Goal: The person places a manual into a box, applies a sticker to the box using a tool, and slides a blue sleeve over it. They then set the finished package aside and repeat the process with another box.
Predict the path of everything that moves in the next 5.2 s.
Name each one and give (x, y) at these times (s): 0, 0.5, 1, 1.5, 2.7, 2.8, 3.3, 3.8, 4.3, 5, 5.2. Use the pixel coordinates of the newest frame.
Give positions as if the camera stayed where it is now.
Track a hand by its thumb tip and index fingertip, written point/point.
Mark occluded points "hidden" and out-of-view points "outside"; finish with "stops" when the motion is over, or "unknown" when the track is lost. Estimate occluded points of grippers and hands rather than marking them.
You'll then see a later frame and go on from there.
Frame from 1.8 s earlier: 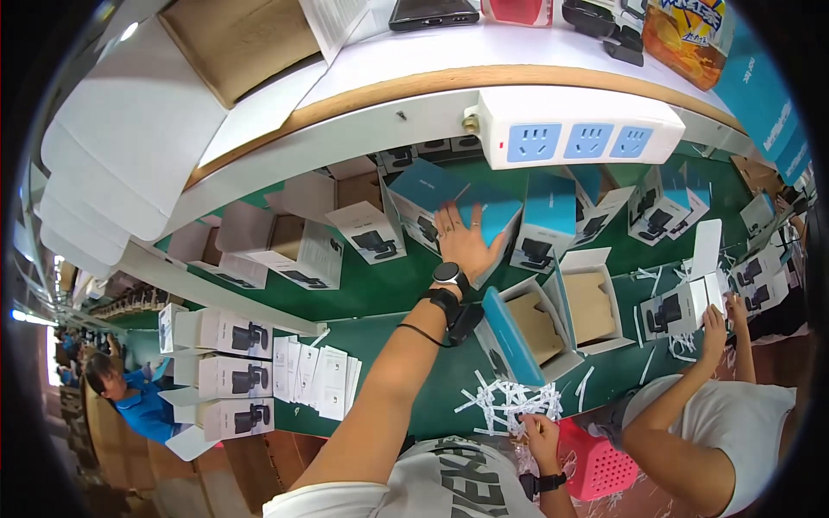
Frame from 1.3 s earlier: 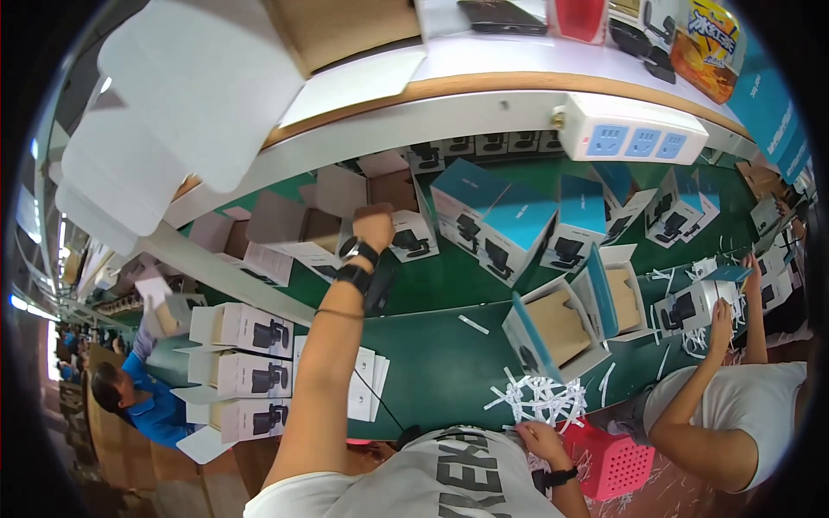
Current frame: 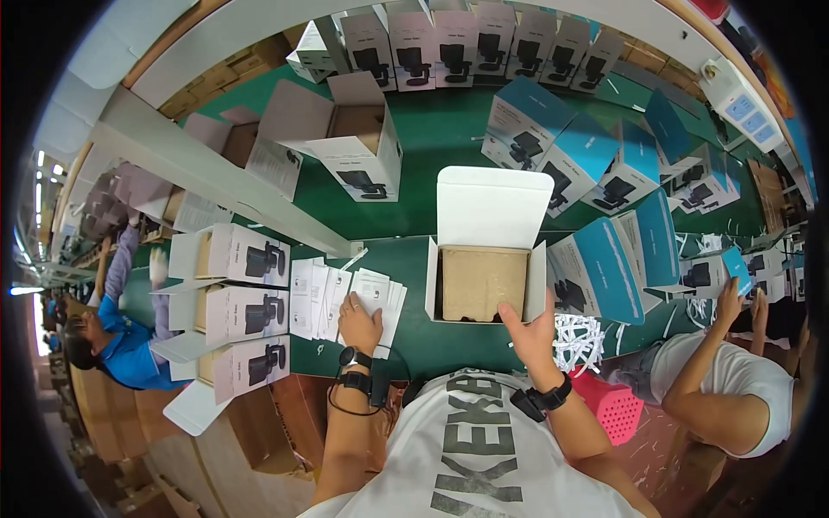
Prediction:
white folded manual: (368, 298) (324, 295) (427, 272) hidden hidden hidden hidden hidden hidden hidden hidden
small yellow knife tool: hidden hidden hidden hidden (562, 293) (559, 302) (554, 302) (517, 285) (477, 267) (460, 286) (486, 288)
left hand: (374, 312)/(359, 297) (303, 315)/(294, 272) (436, 288)/(414, 235) (455, 308)/(447, 286) (509, 332)/(517, 278) (512, 333)/(515, 278) (517, 329)/(513, 284) (508, 333)/(513, 295) (491, 336)/(500, 319) (478, 333)/(488, 316) (483, 328)/(506, 305)
right hand: (502, 309)/(529, 281) (501, 310)/(528, 282) (493, 311)/(523, 280) (514, 306)/(532, 285) (552, 305)/(555, 291) (548, 299)/(553, 289) (541, 295)/(547, 290) (576, 362)/(586, 353) (468, 268)/(474, 264) (450, 291)/(460, 281) (548, 337)/(564, 316)

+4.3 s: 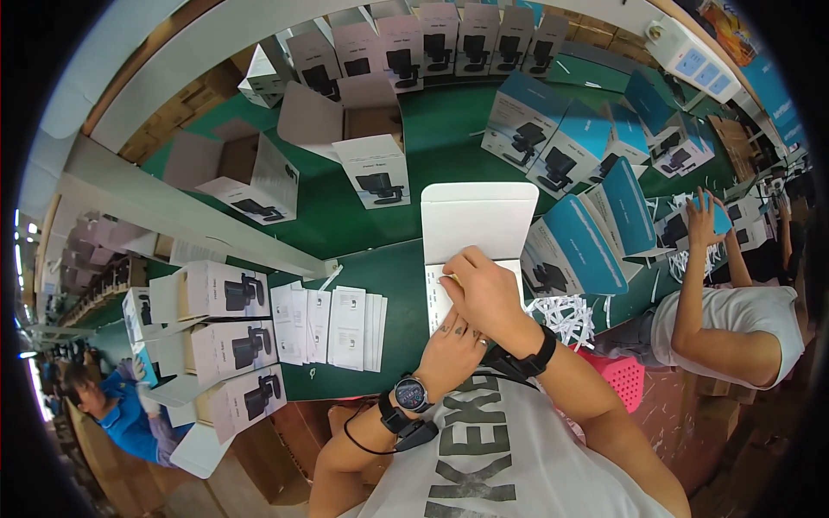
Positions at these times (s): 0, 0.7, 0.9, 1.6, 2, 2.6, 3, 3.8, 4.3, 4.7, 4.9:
white product box with blue lid: (474, 275) (472, 268) (476, 273) (473, 282) (473, 280) (463, 308) (464, 299) (461, 295) (478, 291) (361, 204) (331, 164)
small yellow knife tool: (452, 277) (439, 301) (465, 298) (538, 290) (547, 299) (515, 337) (515, 352) (500, 353) (536, 345) (559, 340) (546, 351)
left hand: (478, 344)/(483, 325) (463, 344)/(470, 325) (469, 338)/(488, 311) (481, 354)/(490, 312) (486, 356)/(490, 314) (459, 357)/(455, 325) (438, 343)/(435, 309) (465, 349)/(475, 297) (465, 332)/(477, 276) (352, 207)/(307, 189) (321, 166)/(288, 157)
right hand: (443, 280)/(448, 275) (430, 308)/(437, 295) (535, 334)/(547, 310) (520, 290)/(527, 270) (530, 285)/(535, 248) (499, 352)/(497, 315) (492, 345)/(497, 318) (485, 346)/(488, 327) (505, 328)/(502, 315) (546, 333)/(542, 326) (533, 348)/(528, 346)

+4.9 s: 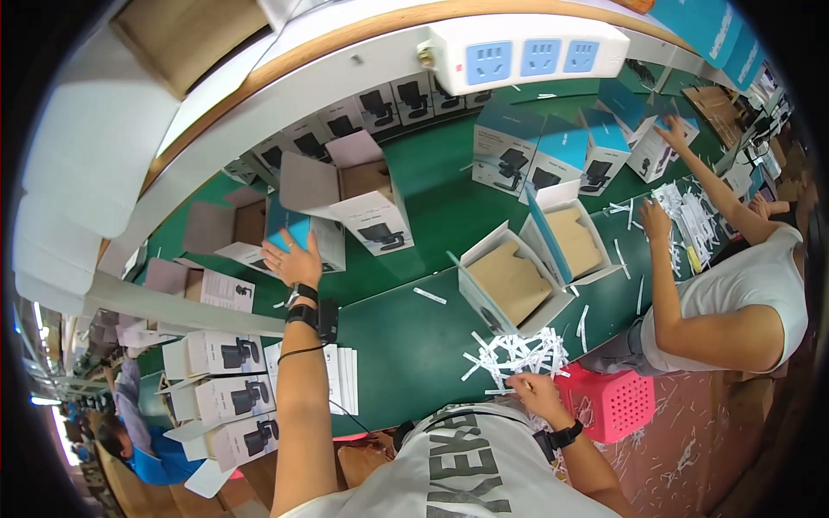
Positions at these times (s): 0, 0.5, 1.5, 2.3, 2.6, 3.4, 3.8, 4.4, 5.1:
white product box with blue lid: (306, 237) (338, 221) stops
white product box with blue lid: (510, 281) (511, 280) (384, 341) (384, 341) (384, 341) (389, 335) (396, 334) (398, 333) (407, 334)
white folded manual: hidden hidden (315, 367) (275, 414) (327, 365) hidden hidden hidden hidden
small yellow knife tool: (528, 386) (516, 384) (488, 380) (490, 392) (488, 383) (448, 356) (463, 342) (458, 345) (392, 339)
left hand: (300, 238)/(271, 234) (525, 344)/(477, 281) (324, 382)/(316, 380) (276, 421)/(237, 374) (338, 372)/(326, 359) (422, 389)/(405, 341) (424, 388)/(420, 344) (425, 387)/(420, 345) (422, 388)/(422, 359)
right hand: (514, 384)/(510, 383) (539, 320)/(538, 310) (475, 383)/(475, 377) (479, 394)/(472, 398) (477, 380)/(471, 382) (436, 358)/(439, 340) (454, 341)/(459, 333) (446, 344)/(454, 338) (390, 343)/(391, 331)

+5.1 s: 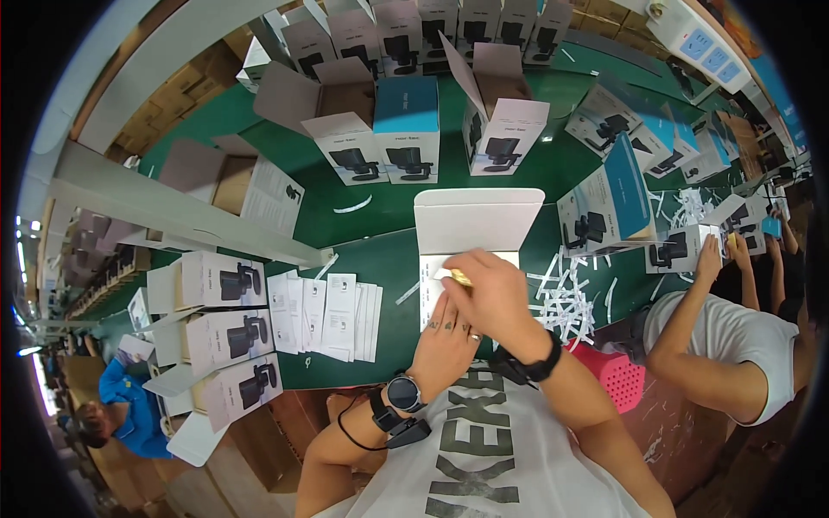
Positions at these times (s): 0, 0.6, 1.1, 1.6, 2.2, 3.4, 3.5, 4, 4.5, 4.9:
white product box with blue lid: (471, 273) (455, 273) (438, 281) (420, 298) (415, 300) (410, 297) (408, 297) (406, 299) (407, 299) (389, 307)
small yellow knife tool: (459, 277) (410, 281) (555, 277) (488, 345) hidden (394, 316) (392, 318) (384, 329) (376, 338) (569, 314)
white tape backing strip: hidden hidden hidden (422, 325) (422, 325) (422, 325) (422, 325) (412, 325) (408, 335) (566, 315)
left hand: (473, 336)/(480, 303) (449, 351)/(455, 328) (443, 340)/(452, 305) (411, 347)/(410, 320) (407, 345)/(411, 323) (403, 347)/(401, 325) (401, 349)/(400, 327) (397, 350)/(396, 327) (393, 349)/(392, 325) (375, 341)/(359, 314)
right hand: (455, 281)/(458, 267) (404, 290)/(409, 279) (534, 288)/(546, 249) (462, 344)/(465, 312) (377, 327)/(373, 317) (384, 331)/(385, 323) (384, 325)/(385, 318) (382, 325)/(380, 320) (373, 346)/(365, 333) (509, 320)/(517, 302)

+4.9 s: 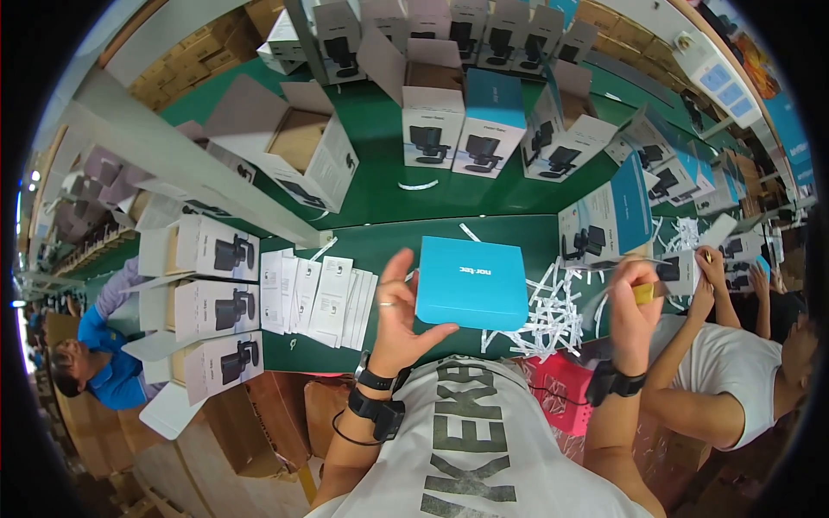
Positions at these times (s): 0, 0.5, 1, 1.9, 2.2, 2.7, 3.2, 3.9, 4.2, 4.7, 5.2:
white product box with blue lid: (471, 284) (452, 278) (448, 271) (378, 134) (389, 122) (390, 117) stops
white product box with blue lid: (431, 107) (431, 107) (431, 107) (431, 107) (431, 107) (456, 144) (434, 213) (452, 248) stops
white folded manual: hidden hidden hidden hidden hidden hidden (323, 284) (317, 294) (380, 287) (393, 270) (398, 278)
small yellow knife tool: (642, 294) (503, 337) (482, 335) (549, 347) (547, 322) (540, 265) (504, 263) (515, 331) (507, 329) (504, 332) (519, 268)
left hand: (454, 318)/(443, 288) (425, 323)/(429, 298) (458, 325)/(472, 273) (381, 144)/(342, 119) (417, 105)/(385, 80) (379, 206)/(410, 197) (335, 299)/(321, 289) (292, 305)/(279, 305) (336, 292)/(303, 293) (396, 295)/(379, 242) (412, 301)/(384, 272)
right hand: (591, 299)/(602, 283) (484, 326)/(489, 308) (467, 323)/(467, 307) (541, 334)/(537, 329) (535, 338)/(529, 336) (514, 266)/(527, 239) (483, 256)/(491, 240) (501, 328)/(499, 318) (491, 329)/(488, 319) (491, 334)/(490, 325) (510, 269)/(503, 257)

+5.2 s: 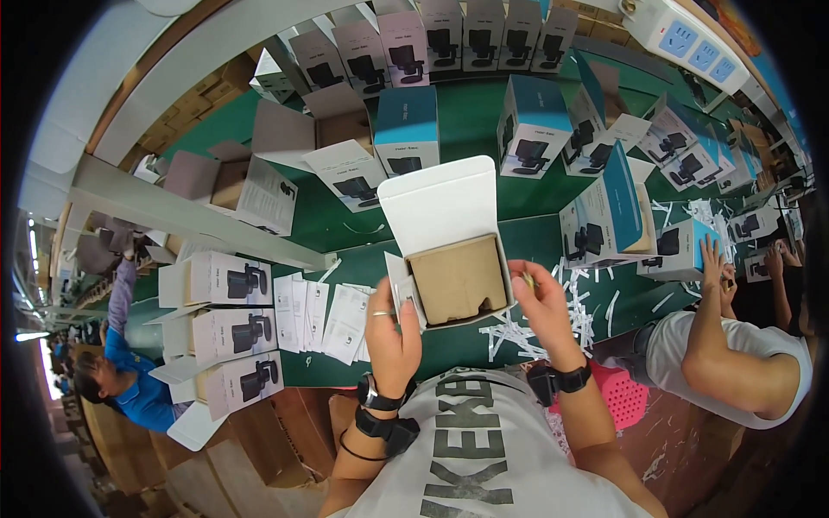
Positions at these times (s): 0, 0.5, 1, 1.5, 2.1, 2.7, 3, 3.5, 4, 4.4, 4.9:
small yellow knife tool: (528, 281) (538, 294) (514, 280) (522, 294) (522, 299) (529, 282) (532, 282) (527, 304) (535, 277) (570, 295) (437, 266)
left hand: (424, 319)/(397, 293) (431, 328)/(412, 297) (477, 326)/(478, 272) (447, 317)/(409, 278) (449, 313)/(408, 275) (484, 328)/(485, 274) (483, 330)/(485, 275) (483, 327)/(476, 278) (476, 332)/(479, 281) (475, 331)/(476, 287) (472, 332)/(474, 307)
right hand: (519, 283)/(513, 270) (522, 290)/(519, 279) (511, 289)/(518, 274) (495, 309)/(512, 269) (499, 303)/(511, 282) (517, 279)/(520, 271) (521, 278)/(526, 271) (510, 301)/(520, 292) (511, 285)/(519, 274) (560, 292)/(560, 279) (425, 271)/(429, 263)

